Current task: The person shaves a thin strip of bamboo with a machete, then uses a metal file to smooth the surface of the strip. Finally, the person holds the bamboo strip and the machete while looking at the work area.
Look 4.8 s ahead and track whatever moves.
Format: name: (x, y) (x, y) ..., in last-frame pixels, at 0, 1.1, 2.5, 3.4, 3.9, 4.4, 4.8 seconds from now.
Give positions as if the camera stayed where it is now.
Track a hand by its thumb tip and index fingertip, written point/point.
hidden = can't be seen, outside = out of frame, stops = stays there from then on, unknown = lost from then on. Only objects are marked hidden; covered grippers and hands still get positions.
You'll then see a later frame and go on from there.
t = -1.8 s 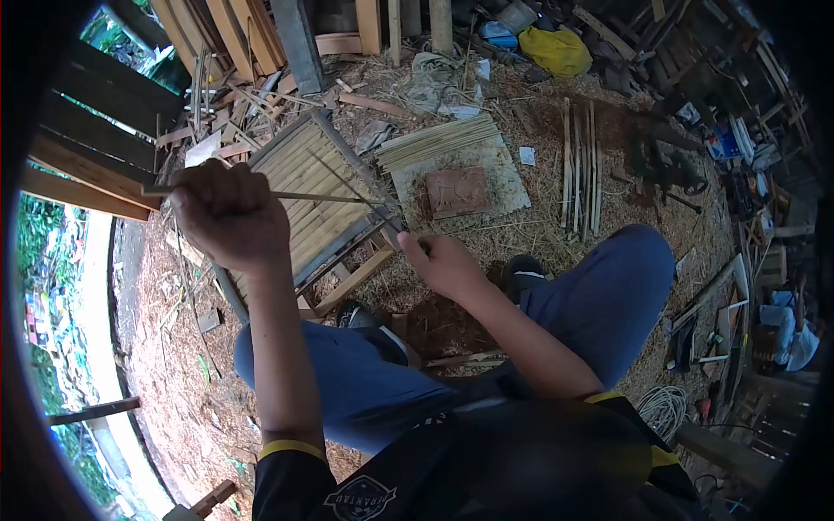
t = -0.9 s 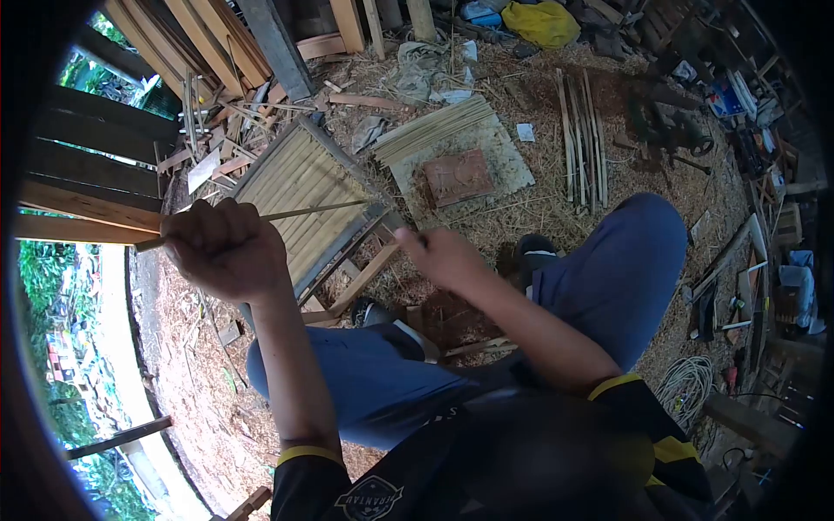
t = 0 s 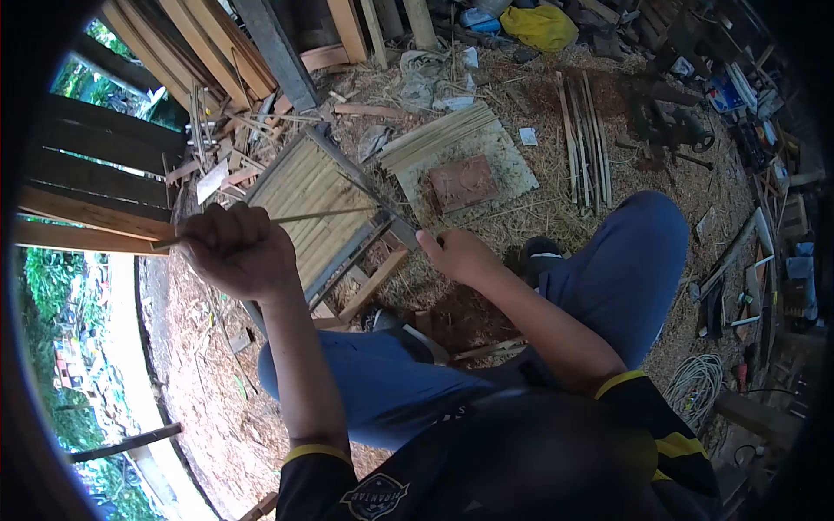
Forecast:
thin bamboo strip: (289, 219) (276, 216) (272, 223) (276, 230) (283, 236) (292, 239) (289, 239)
machete: (388, 212) (372, 213) (391, 213) (391, 214) (368, 215) (358, 220) (391, 217)
left hand: (175, 247)/(211, 243) (168, 223)/(201, 226) (169, 239)/(203, 233) (170, 254)/(208, 255) (170, 276)/(211, 263) (177, 280)/(226, 275) (177, 279)/(224, 269)
right hand: (418, 235)/(442, 259) (411, 237)/(438, 262) (421, 238)/(446, 261) (419, 239)/(444, 265) (404, 245)/(425, 264) (408, 254)/(426, 275) (418, 246)/(432, 270)

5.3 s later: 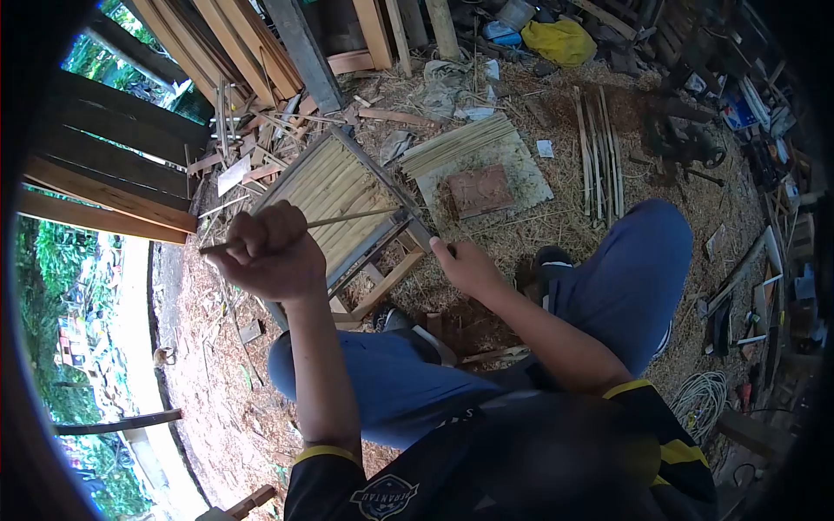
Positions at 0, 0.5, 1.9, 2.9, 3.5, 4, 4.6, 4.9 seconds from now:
thin bamboo strip: (318, 224) (318, 231) (263, 230) (338, 241) (346, 246) (348, 236) (335, 235) (334, 235)
machete: (408, 215) (387, 211) (372, 210) (335, 215) (367, 203) (369, 207) (398, 212) (407, 211)
left hand: (194, 258)/(255, 258) (194, 284)/(255, 268) (180, 240)/(233, 232) (226, 325)/(289, 291) (239, 331)/(298, 294) (233, 324)/(293, 289) (220, 316)/(282, 281) (221, 315)/(283, 280)
right hand: (432, 241)/(447, 266) (420, 242)/(436, 261) (403, 239)/(426, 267) (382, 252)/(402, 275) (404, 241)/(417, 260) (417, 237)/(431, 260) (428, 236)/(442, 260) (432, 235)/(447, 262)

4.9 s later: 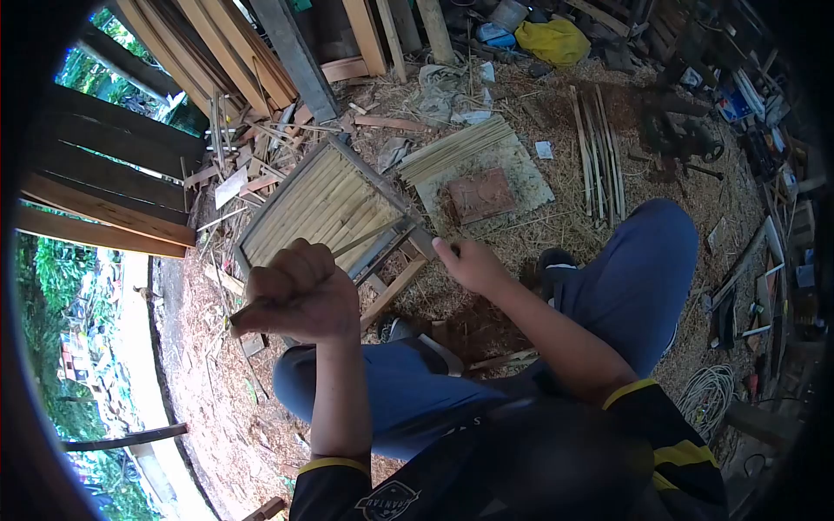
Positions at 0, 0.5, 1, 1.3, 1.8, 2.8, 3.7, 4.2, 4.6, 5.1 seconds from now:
thin bamboo strip: (339, 251) (325, 245) (320, 247) (319, 248) (324, 247) (302, 270) (306, 253) (308, 253) (309, 252) (322, 262)
machete: (409, 220) (402, 215) (379, 216) (383, 219) (403, 219) (415, 225) (394, 220) (412, 224) (417, 225) (366, 235)
left hand: (225, 341)/(287, 301) (219, 300)/(271, 281) (216, 297)/(265, 280) (211, 295)/(259, 283) (209, 304)/(265, 287) (202, 307)/(258, 287) (192, 304)/(248, 291) unknown
right hand: (436, 244)/(452, 270) (429, 244)/(447, 265) (419, 252)/(434, 273) (419, 253)/(438, 276) (431, 247)/(447, 268) (445, 246)/(467, 269) (431, 251)/(451, 271) (440, 252)/(459, 274) (447, 251)/(467, 273) (411, 272)/(431, 286)

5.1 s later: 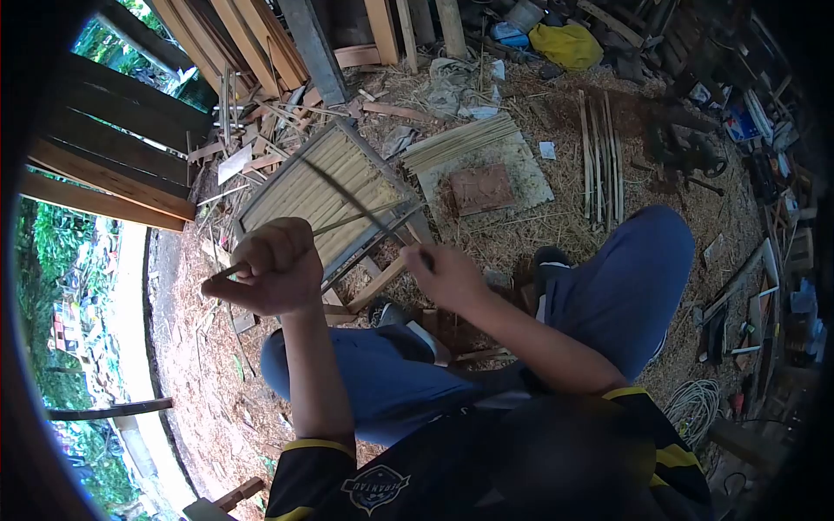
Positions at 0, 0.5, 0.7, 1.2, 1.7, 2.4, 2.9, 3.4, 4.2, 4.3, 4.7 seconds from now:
thin bamboo strip: (321, 231) (338, 231) (338, 228) (297, 225) (306, 249) (333, 254) (334, 248) (332, 248) (331, 230) (325, 230) (322, 224)
machete: (365, 212) (356, 220) (401, 207) (350, 198) (318, 231) (312, 238) (348, 215) (353, 216) (372, 207) (398, 199) (407, 197)
left hand: (194, 295)/(258, 271) (211, 315)/(279, 280) (211, 308)/(278, 279) (197, 263)/(215, 252) (221, 296)/(237, 301) (245, 308)/(263, 314) (244, 305)/(261, 311) (242, 299)/(257, 305) (246, 279)/(255, 293) (237, 277)/(246, 288) (221, 271)/(243, 273)
right hand: (406, 252)/(425, 268) (404, 261)/(415, 272) (425, 241)/(433, 264) (399, 241)/(415, 261) (376, 266)/(399, 283) (380, 269)/(403, 287) (400, 253)/(418, 266) (398, 254)/(412, 268) (417, 239)/(431, 259) (428, 227)/(441, 253) (437, 227)/(456, 251)

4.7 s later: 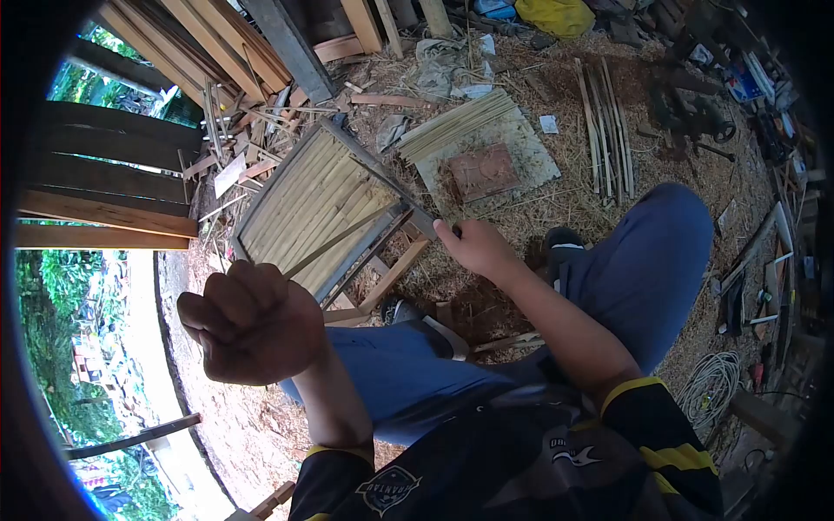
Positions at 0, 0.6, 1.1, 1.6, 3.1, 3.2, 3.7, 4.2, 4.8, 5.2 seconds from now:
thin bamboo strip: (300, 266) (324, 286) (328, 290) (317, 288) (302, 281) (302, 280) (286, 254) (316, 262) (310, 268) (287, 255)
machete: (403, 197) (325, 250) (368, 204) (377, 200) (393, 205) (410, 204) (363, 206) (332, 235) (397, 213) (376, 205)
left hand: (202, 340)/(228, 331) (226, 377)/(269, 367) (250, 377)/(273, 375) (245, 374)/(262, 369) (211, 363)/(243, 355) (213, 355)/(238, 351) (175, 321)/(226, 316) (214, 358)/(268, 349) (190, 340)/(254, 336) (167, 309)/(228, 316)
right hand: (438, 226)/(462, 247) (383, 279)/(396, 283) (412, 241)/(426, 251) (415, 236)/(430, 250) (426, 235)/(446, 259) (439, 230)/(463, 256) (405, 236)/(431, 259) (399, 270)/(413, 275) (425, 239)/(438, 256) (421, 237)/(445, 256)

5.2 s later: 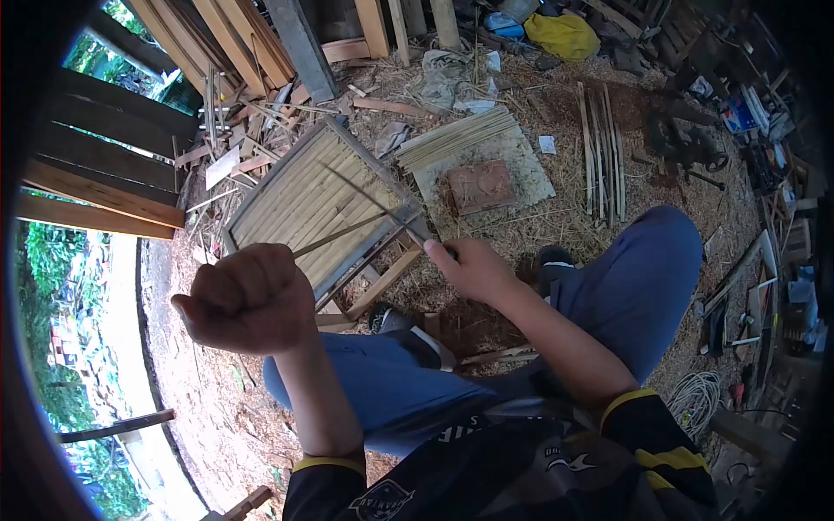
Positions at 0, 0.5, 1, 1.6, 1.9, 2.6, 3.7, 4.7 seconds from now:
thin bamboo strip: (305, 250) (296, 241) (290, 228) (261, 189) (258, 168) (250, 175) (258, 179) (251, 190)
machete: (384, 210) (417, 211) (414, 216) (410, 206) (411, 203) (394, 203) (395, 216) (414, 217)
left hand: (165, 299)/(233, 312) (158, 277)/(219, 292) (157, 240)/(209, 264) (151, 167)/(190, 185) (157, 129)/(191, 145) (171, 148)/(196, 143) (169, 152)/(200, 144) (172, 158)/(198, 146)
right hand: (430, 245)/(448, 266) (445, 239)/(464, 260) (446, 243)/(462, 266) (441, 239)/(457, 263) (443, 235)/(460, 262) (425, 232)/(446, 264) (431, 254)/(450, 283) (452, 251)/(468, 284)

